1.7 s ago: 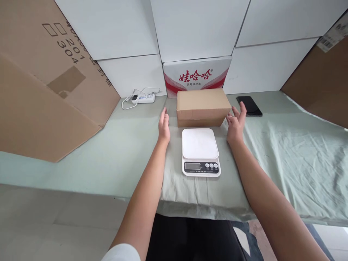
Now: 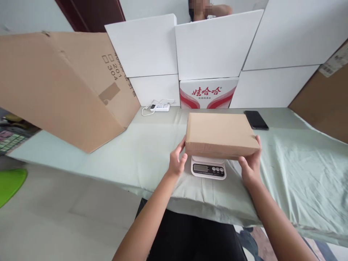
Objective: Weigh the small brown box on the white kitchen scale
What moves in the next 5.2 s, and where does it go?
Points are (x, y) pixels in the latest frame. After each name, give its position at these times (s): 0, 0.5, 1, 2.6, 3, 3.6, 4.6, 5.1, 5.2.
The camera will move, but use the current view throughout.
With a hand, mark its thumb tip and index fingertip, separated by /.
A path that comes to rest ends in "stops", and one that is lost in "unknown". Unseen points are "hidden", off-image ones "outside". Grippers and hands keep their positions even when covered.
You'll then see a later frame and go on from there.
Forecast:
small brown cardboard box: (221, 136) (218, 138) (213, 110) (210, 119) (210, 119) (219, 127) (217, 111) (211, 119) (212, 119)
left hand: (185, 152)/(187, 137) (181, 151)/(182, 138) (186, 119)/(188, 114) (187, 121)/(190, 119) (188, 121)/(190, 118) (187, 139)/(190, 128) (186, 120)/(191, 118) (187, 120)/(190, 122) (188, 121)/(191, 122)
right hand: (234, 155)/(252, 134) (246, 153)/(255, 136) (228, 119)/(238, 105) (221, 123)/(230, 112) (221, 123)/(230, 112) (236, 140)/(253, 121) (234, 123)/(243, 107) (226, 124)/(234, 111) (226, 124)/(234, 111)

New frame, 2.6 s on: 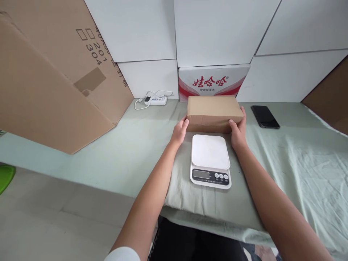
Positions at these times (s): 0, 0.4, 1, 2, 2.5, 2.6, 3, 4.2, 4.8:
small brown cardboard box: (214, 115) (213, 114) (226, 126) (223, 106) (215, 115) (215, 115) (215, 115) (219, 113) (223, 134)
left hand: (188, 117)/(190, 114) (188, 118)/(190, 114) (188, 143)/(191, 126) (186, 117)/(192, 114) (187, 117)/(191, 118) (189, 117)/(192, 118) (160, 111)/(170, 109) (186, 120)/(191, 117) (179, 152)/(185, 135)
right hand: (228, 121)/(237, 107) (227, 121)/(238, 107) (249, 144)/(270, 119) (246, 122)/(258, 101) (234, 122)/(244, 106) (233, 122)/(243, 106) (253, 121)/(265, 110) (236, 124)/(244, 108) (247, 158)/(266, 133)

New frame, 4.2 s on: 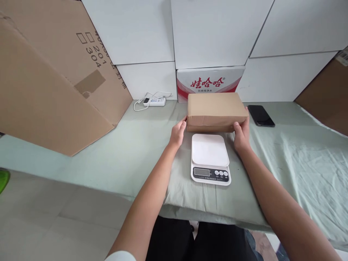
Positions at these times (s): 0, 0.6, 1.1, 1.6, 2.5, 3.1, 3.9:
small brown cardboard box: (216, 112) (221, 133) (221, 134) (225, 120) (213, 116) stops
left hand: (185, 119)/(190, 117) (179, 151)/(184, 134) (172, 149)/(176, 133) (181, 137)/(185, 121) (186, 122)/(189, 118) (168, 115)/(168, 111) (185, 122)/(188, 119)
right hand: (233, 123)/(240, 108) (244, 154)/(262, 131) (258, 153)/(270, 131) unknown

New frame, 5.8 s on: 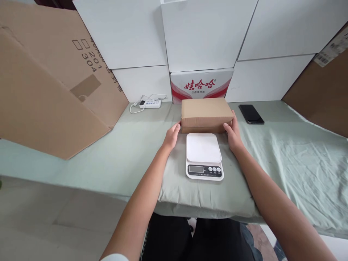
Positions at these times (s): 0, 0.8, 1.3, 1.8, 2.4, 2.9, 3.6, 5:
small brown cardboard box: (206, 115) (207, 113) (208, 111) (208, 119) (211, 130) (211, 132) stops
left hand: (179, 122)/(183, 121) (178, 123)/(182, 119) (176, 126)/(181, 120) (173, 140)/(178, 129) (173, 149)/(179, 137) (172, 149)/(178, 138) (172, 150)/(177, 136) (176, 145)/(182, 133)
right hand: (223, 124)/(229, 109) (223, 125)/(235, 107) (225, 128)/(241, 104) (225, 140)/(246, 117) (231, 151)/(245, 132) (232, 153)/(244, 135) (238, 149)/(246, 128) (238, 145)/(239, 133)

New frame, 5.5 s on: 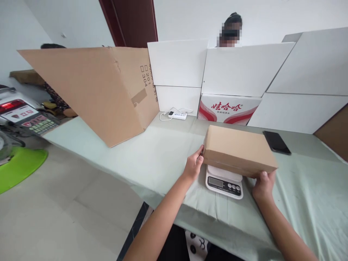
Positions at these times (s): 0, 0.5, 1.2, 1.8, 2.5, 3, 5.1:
small brown cardboard box: (238, 151) (240, 127) (229, 133) stops
left hand: (203, 154)/(205, 145) (205, 130)/(209, 128) (204, 131)/(206, 133) (198, 129)/(198, 129) (197, 131)/(200, 129) (200, 130)/(205, 131) unknown

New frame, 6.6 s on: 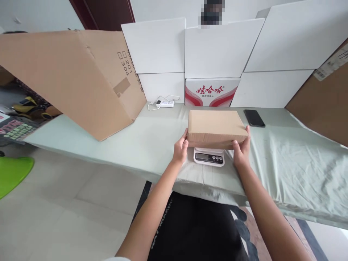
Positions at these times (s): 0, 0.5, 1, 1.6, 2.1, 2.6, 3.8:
small brown cardboard box: (216, 130) (216, 129) (217, 129) (217, 108) (213, 116) (213, 116) (220, 129)
left hand: (187, 139)/(189, 129) (187, 137)/(188, 128) (189, 137)/(191, 130) (190, 114)/(196, 115) (193, 118)/(195, 118) (178, 113)/(178, 112) (188, 135)/(192, 129)
right hand: (231, 141)/(245, 125) (233, 141)/(245, 124) (234, 141)/(246, 125) (230, 119)/(243, 104) (225, 122)/(234, 112) unknown

